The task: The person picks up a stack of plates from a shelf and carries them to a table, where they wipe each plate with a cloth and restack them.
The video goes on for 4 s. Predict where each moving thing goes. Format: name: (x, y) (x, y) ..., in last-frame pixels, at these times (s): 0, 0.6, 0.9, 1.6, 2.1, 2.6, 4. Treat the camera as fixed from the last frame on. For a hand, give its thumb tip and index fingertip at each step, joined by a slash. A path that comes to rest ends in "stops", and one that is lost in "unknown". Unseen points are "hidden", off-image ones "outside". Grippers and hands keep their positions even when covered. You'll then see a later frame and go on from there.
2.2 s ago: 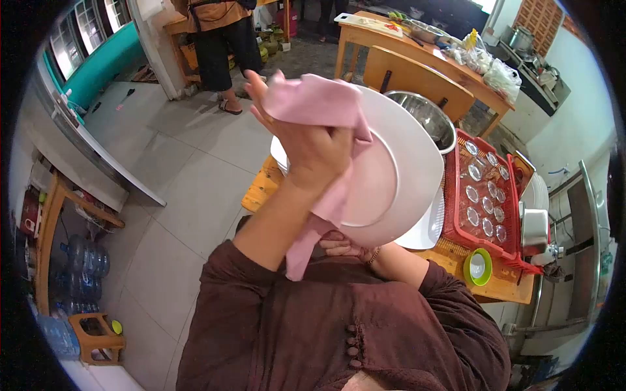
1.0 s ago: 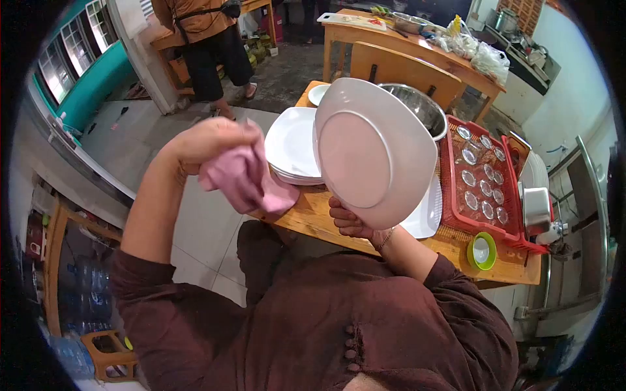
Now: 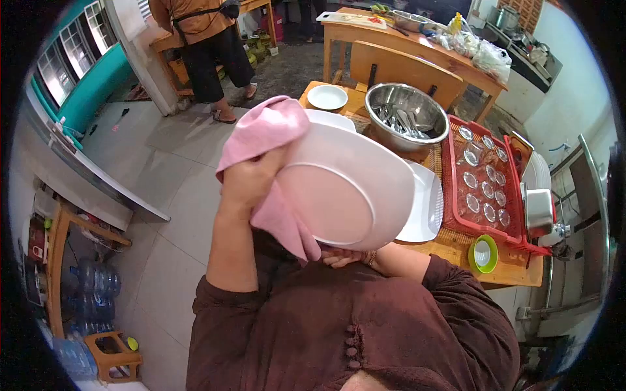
pink cloth: (264, 142) (290, 173) (288, 127) (308, 93) (345, 95) (305, 148) (350, 149)
white square plate: (337, 186) (349, 204) (366, 173) (353, 139) (367, 143) (374, 138) (359, 116)
left hand: (288, 138)/(277, 115) (325, 131)/(327, 120) (251, 119)/(267, 75) (343, 100)/(351, 86) (339, 98)/(341, 85) (300, 96)/(317, 86) (370, 178)/(360, 142)
right hand: (331, 211)/(323, 241) (382, 190)/(365, 190) (410, 150)/(397, 150) (375, 166)/(369, 160) (381, 164)/(373, 157) (421, 152)/(409, 140) (373, 148)/(368, 141)

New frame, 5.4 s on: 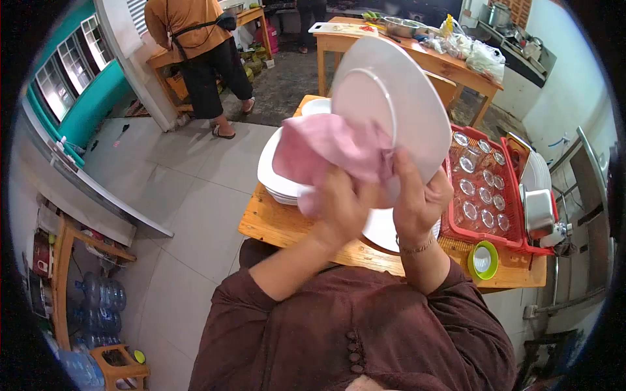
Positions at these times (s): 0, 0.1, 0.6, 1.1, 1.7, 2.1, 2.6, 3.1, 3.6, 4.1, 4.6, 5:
pink cloth: (331, 149) (349, 167) (332, 123) (344, 115) (374, 167) (375, 158) (329, 156) (383, 221) (329, 223) (317, 244) (315, 203) (328, 208)
white square plate: (389, 117) (393, 113) (393, 123) (393, 137) (388, 134) (378, 137) (383, 157) (379, 108) (352, 121) (371, 120) (382, 130) (336, 96)
left hand: (362, 174)/(353, 143) (386, 183)/(378, 152) (378, 141)/(383, 131) (380, 135)/(390, 130) (412, 207)/(412, 180) (397, 203)/(400, 167) (316, 103)/(330, 100) (373, 169)/(390, 163) (323, 157)/(325, 164) (341, 188)/(328, 187) (296, 108)/(342, 125) (311, 136)/(326, 127)
right hand: (405, 155)/(398, 150) (414, 144)/(407, 144) (401, 173)/(398, 159) (398, 175)/(399, 160) (423, 161)/(417, 149) (411, 163)/(401, 157) (412, 172)/(405, 162) (384, 158)/(388, 147) (372, 171)/(365, 155) (395, 172)/(386, 153) (398, 184)/(391, 167) (434, 158)/(444, 130)

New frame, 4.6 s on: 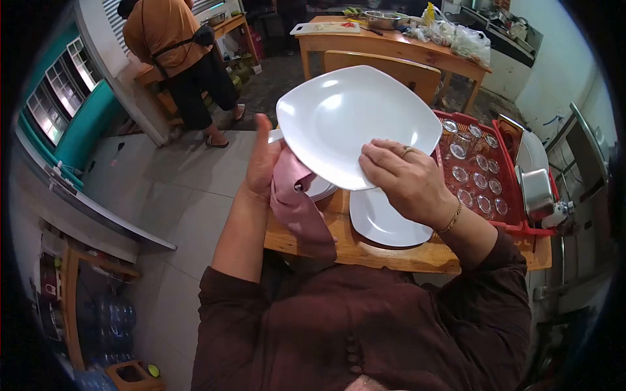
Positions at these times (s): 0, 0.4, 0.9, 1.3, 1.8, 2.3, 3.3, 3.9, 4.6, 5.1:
pink cloth: (298, 205) (312, 208) (321, 204) (395, 149) (290, 178) (330, 141) (303, 146) (312, 205) (304, 194) (288, 210)
white square plate: (357, 125) (308, 97) (280, 114) (278, 152) (305, 164) (310, 181) (295, 186) (284, 148) (283, 152) (307, 171)
left hand: (270, 114)/(319, 124) (287, 139)/(303, 129) (265, 146)/(285, 133) (260, 170)/(264, 156) (267, 183)/(273, 165) (279, 189)/(278, 174) (256, 199)/(256, 181) (244, 171)/(243, 158) (237, 169)/(243, 157) (251, 170)/(263, 161)
right hand: (379, 178)/(370, 162) (413, 148)/(422, 118) (334, 178)/(316, 177) (436, 128)/(400, 109) (293, 195)/(302, 179) (335, 179)/(341, 148) (324, 152)/(312, 140) (342, 203)/(320, 177) (335, 192)/(324, 183) (303, 234)/(302, 222)

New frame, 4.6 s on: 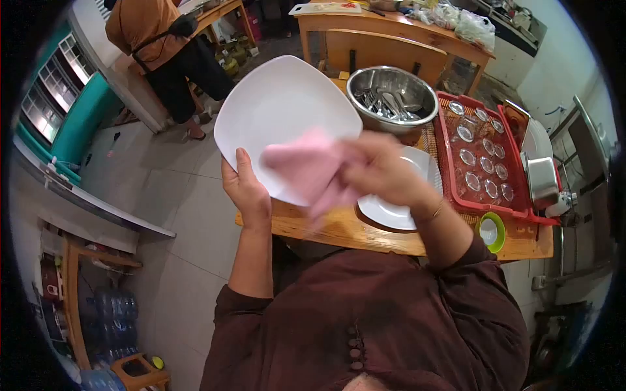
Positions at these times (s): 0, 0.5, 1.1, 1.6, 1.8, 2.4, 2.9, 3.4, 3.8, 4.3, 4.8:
pink cloth: (313, 174) (294, 192) (297, 185) (317, 135) (342, 150) (478, 184) (478, 191) (483, 195) (443, 192) (379, 186) (329, 109)
white square plate: (289, 129) (314, 151) (320, 161) (334, 184) (305, 158) (383, 184) (389, 195) (404, 183) (397, 180) stops
left hand: (238, 149)/(244, 136) (252, 150)/(265, 141) (264, 150)/(274, 144) (285, 159)/(291, 148) (254, 156)/(258, 141) (353, 194)/(346, 168) (371, 215)/(372, 202) (382, 217)/(384, 229) (359, 197)/(359, 205) (267, 161)/(250, 159) (261, 159)/(255, 159)
right hand: (346, 172)/(335, 162) (311, 218)/(309, 205) (313, 215)/(303, 201) (340, 139)/(332, 135) (358, 162)/(358, 146) (493, 195)/(489, 176) (488, 207)/(485, 194) (495, 208)/(492, 193) (455, 200)/(448, 188) (392, 190)/(378, 182) (316, 132)/(324, 115)

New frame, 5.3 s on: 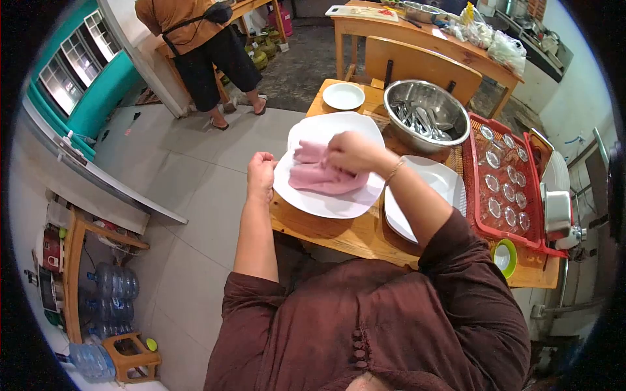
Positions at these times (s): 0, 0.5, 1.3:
pink cloth: (323, 171) (331, 160) (351, 101)
white square plate: (328, 176) (333, 159) (308, 128)
left hand: (278, 160)/(271, 154) (299, 172)/(301, 169) (268, 135)/(265, 120)
right hand: (331, 158)/(333, 157) (328, 157)/(333, 150) (378, 54)/(360, 54)

